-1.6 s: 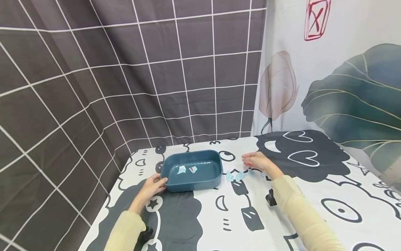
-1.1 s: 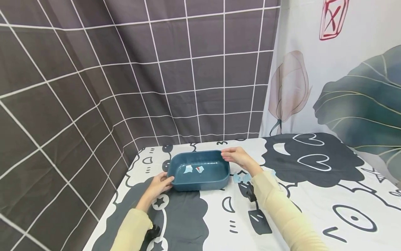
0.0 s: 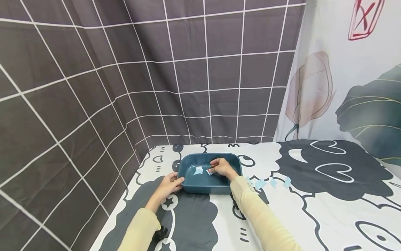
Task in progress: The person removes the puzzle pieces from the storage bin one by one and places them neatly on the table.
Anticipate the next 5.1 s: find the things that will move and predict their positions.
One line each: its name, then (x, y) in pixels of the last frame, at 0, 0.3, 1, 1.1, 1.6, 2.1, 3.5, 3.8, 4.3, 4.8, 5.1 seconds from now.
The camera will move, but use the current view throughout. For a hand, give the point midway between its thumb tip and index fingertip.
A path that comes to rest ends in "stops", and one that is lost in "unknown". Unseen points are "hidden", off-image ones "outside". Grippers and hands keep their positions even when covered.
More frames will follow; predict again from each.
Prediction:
light blue puzzle piece with red patch: (209, 172) (210, 172) (210, 173) (210, 173) (210, 173) (209, 169) (259, 163) (275, 168) (290, 176) (298, 184) (299, 184)
right hand: (213, 170) (212, 171) (213, 176) (213, 176) (214, 173) (212, 168) (262, 158) (278, 162) (294, 172) (302, 183) (303, 184)

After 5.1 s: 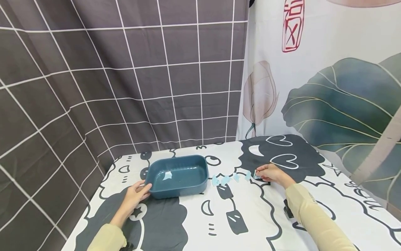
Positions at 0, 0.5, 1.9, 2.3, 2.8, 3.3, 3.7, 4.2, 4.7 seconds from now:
right hand: (260, 175) (265, 173) (212, 159) (191, 164) (173, 173) (168, 172) (169, 176) (170, 181) (171, 180)

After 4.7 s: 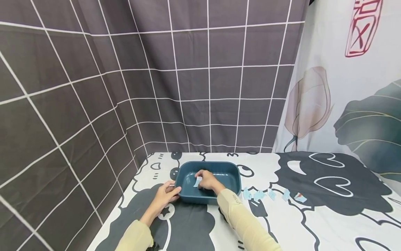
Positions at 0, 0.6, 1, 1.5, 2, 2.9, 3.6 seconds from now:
pale blue puzzle piece: (198, 181) (198, 176) (202, 169) (222, 166) (264, 164) (312, 193) (315, 199)
right hand: (200, 184) (198, 177) (204, 171) (225, 167) (266, 167) (318, 198) (325, 202)

